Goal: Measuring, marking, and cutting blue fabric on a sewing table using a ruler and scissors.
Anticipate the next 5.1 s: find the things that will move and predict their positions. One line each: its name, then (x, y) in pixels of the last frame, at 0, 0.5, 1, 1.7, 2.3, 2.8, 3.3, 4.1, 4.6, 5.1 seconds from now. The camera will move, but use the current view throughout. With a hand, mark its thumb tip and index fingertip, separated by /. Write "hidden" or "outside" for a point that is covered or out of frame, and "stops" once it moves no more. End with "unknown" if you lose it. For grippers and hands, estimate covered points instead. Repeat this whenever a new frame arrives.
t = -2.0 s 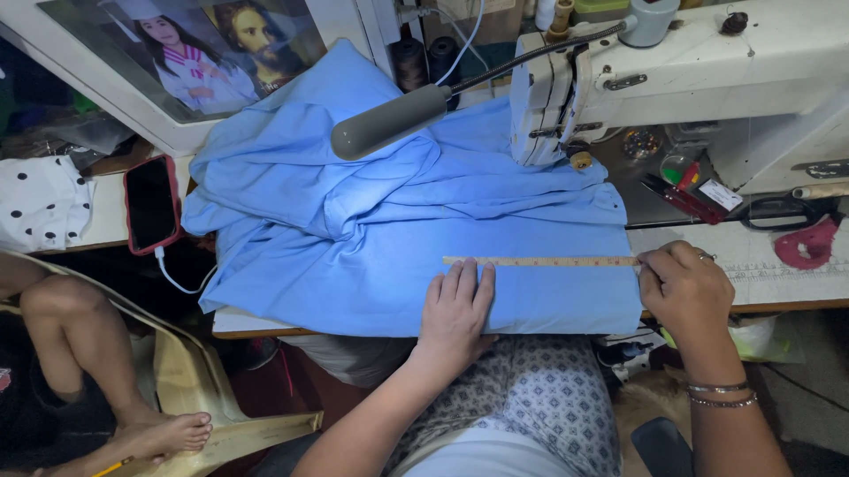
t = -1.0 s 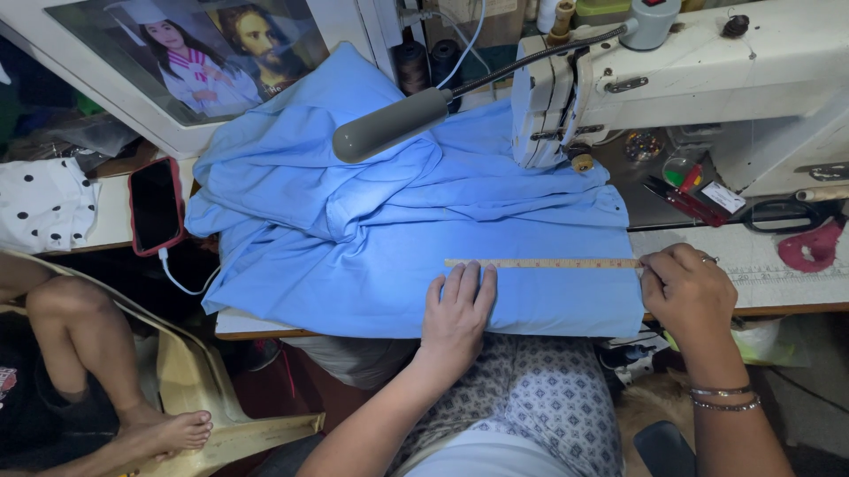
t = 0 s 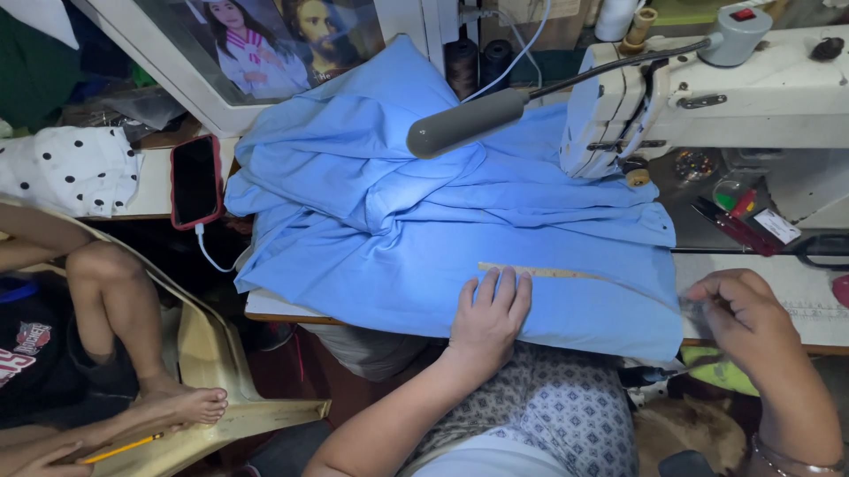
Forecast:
beige measuring tape: (584, 276) (522, 267) (487, 262) (484, 272) (484, 265) (485, 264) (486, 262) (546, 281) (574, 301) (586, 319)
yellow tailor's chalk: hidden hidden (477, 251) (477, 268) (480, 261) (478, 265) (515, 273) (579, 286) (613, 320) (637, 334)
left hand: (512, 298)/(525, 277) (514, 295)/(527, 274) (520, 284)/(523, 269) (521, 281)/(521, 275) (521, 282)/(522, 277) (521, 281)/(524, 270) (521, 279)/(524, 271) (533, 351)/(537, 283) (552, 323)/(540, 281) (493, 317)/(493, 294)
right hand: (717, 308)/(692, 299) (524, 253)/(514, 251) (478, 252)/(469, 255) (477, 263)/(469, 272) (490, 252)/(480, 263) (479, 258)/(472, 268) (487, 242)/(477, 252) (587, 284)/(573, 291) (629, 333)/(608, 317) (645, 338)/(627, 331)

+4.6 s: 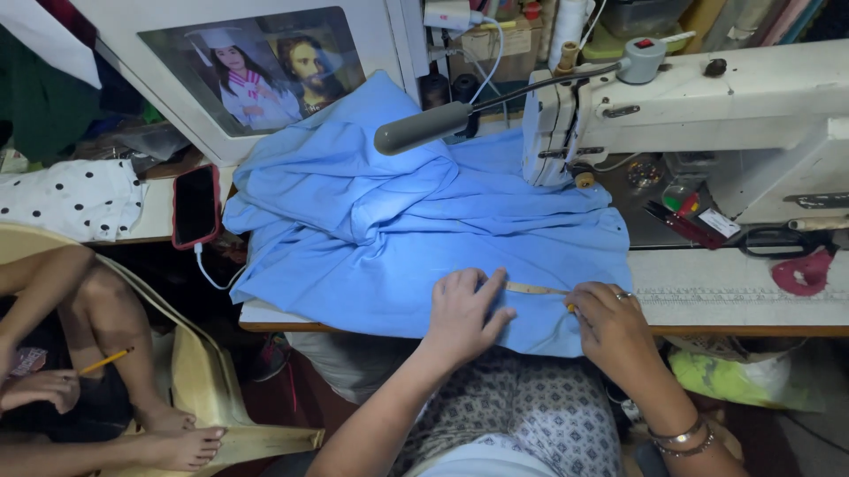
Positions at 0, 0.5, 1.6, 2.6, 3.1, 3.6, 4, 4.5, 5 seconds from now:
light blue fabric: (419, 225) (421, 228) (413, 208) stops
beige measuring tape: (533, 289) (544, 304) (556, 271) (544, 287) (554, 290) (556, 292) (555, 295) stops
yellow tailor's chalk: (570, 306) (593, 318) (600, 285) (597, 306) (623, 309) (651, 311) (645, 314) (646, 321) (646, 322)
left hand: (513, 308)/(501, 272) (458, 302)/(459, 284) (455, 281)/(445, 221) (531, 330)/(521, 287) (527, 332)/(520, 288) (525, 332)/(518, 291) (522, 332)/(522, 292) (522, 333)/(519, 293) (522, 331)/(516, 297)
right hand: (585, 316)/(566, 303) (600, 321)/(585, 317) (606, 283)/(591, 278) (604, 311)/(588, 302) (661, 312)/(645, 310) (656, 307)/(645, 311) (652, 310)/(638, 312) stops

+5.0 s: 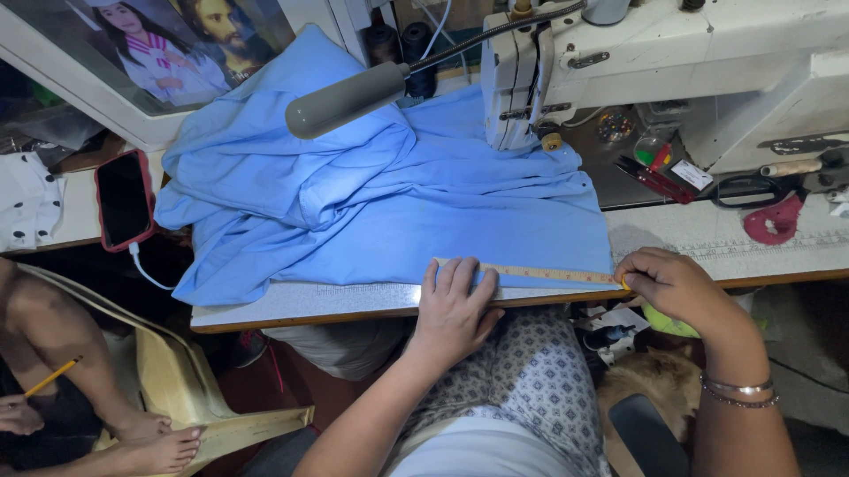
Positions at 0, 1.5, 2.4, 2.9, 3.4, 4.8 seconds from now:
left hand: (499, 309)/(490, 275) (487, 318)/(483, 275) (481, 323)/(466, 280) (478, 324)/(464, 281) (474, 334)/(463, 283) (477, 335)/(469, 283)

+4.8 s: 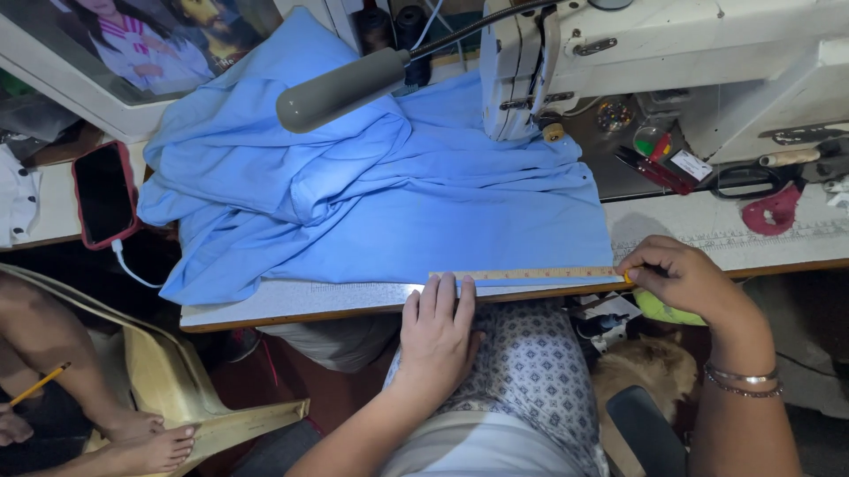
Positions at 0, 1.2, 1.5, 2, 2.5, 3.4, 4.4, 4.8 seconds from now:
beige measuring tape: (527, 274) (524, 274) (523, 277) (525, 277) (522, 275) (512, 266) stops
yellow tailor's chalk: (627, 278) (628, 286) (628, 297) (639, 300) (629, 297) (636, 281) stops
left hand: (477, 331)/(469, 279) (478, 331)/(460, 278) (473, 330)/(455, 279) (469, 326)/(451, 277) (463, 314)/(440, 271) (602, 287)/(612, 250) (593, 281)/(606, 279) (595, 281)/(607, 275)
right hand: (634, 274)/(618, 272) (637, 286)/(620, 282) (635, 297)/(618, 291) (644, 296)/(630, 294) (634, 295)/(621, 290) (642, 277)/(632, 274) (640, 285)/(630, 286) (641, 276)/(633, 273)

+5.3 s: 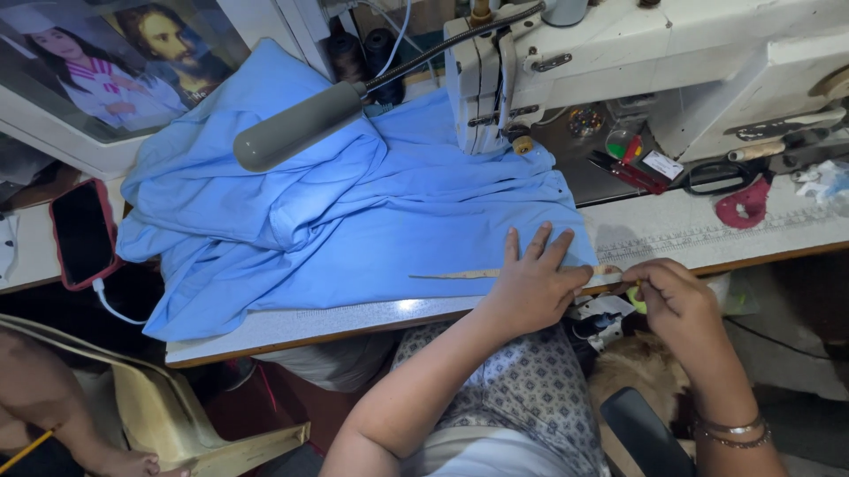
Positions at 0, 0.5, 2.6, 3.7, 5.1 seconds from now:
beige measuring tape: (494, 273) (495, 273) (507, 286) (505, 280) (459, 289)
left hand: (578, 287)/(587, 275) (578, 286)/(589, 273) (431, 289)/(431, 300) (444, 331)/(433, 295) (419, 297)/(421, 293)
right hand: (647, 286)/(625, 278) (625, 294)/(603, 264) unknown

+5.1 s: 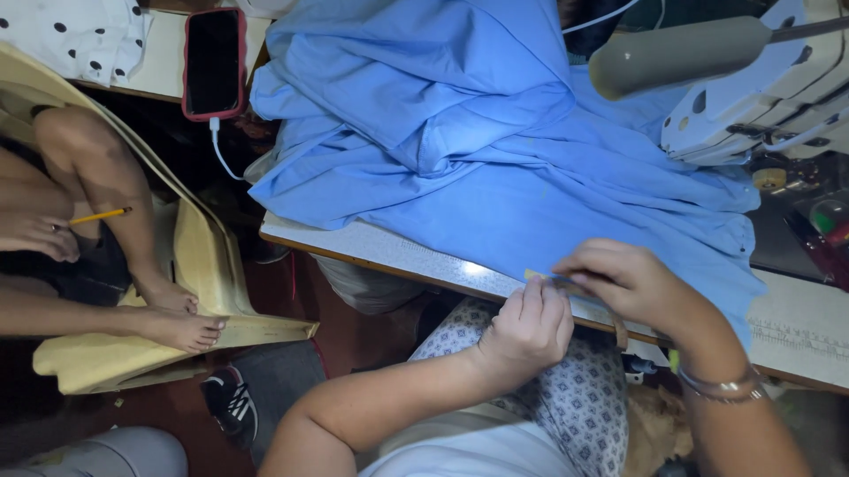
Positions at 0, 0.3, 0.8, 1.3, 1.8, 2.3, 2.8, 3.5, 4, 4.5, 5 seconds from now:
light blue fabric: (501, 146) (501, 146) (501, 146) (501, 146) (501, 146) (501, 146) (501, 146) (501, 146) (494, 140) (489, 138) (486, 135)
beige measuring tape: (597, 302) (612, 314) (617, 316) (618, 323) (610, 310) (614, 318) (518, 342) (530, 342) hidden hidden hidden
yellow tailor's chalk: hidden (531, 270) (524, 266) (535, 255) (545, 245) (550, 243) (551, 242) (613, 247) (659, 250) (588, 244) (583, 249)
left hand: (555, 293)/(560, 290) (555, 300)/(557, 288) (560, 299)/(557, 297) (559, 299)/(560, 297) (573, 301)/(571, 292) (559, 300)/(566, 294) (419, 333)/(427, 329) (480, 298)/(492, 291) (566, 254)/(589, 217) stops
right hand: (572, 279)/(555, 274) (539, 264)/(523, 262) (523, 264)/(523, 270) (534, 248)/(539, 261) (547, 242)/(537, 238) (551, 242)/(542, 236) (554, 240)/(536, 229) (542, 246)/(538, 241) (656, 248)/(654, 237) (590, 243)/(588, 236) (587, 251)/(586, 242)

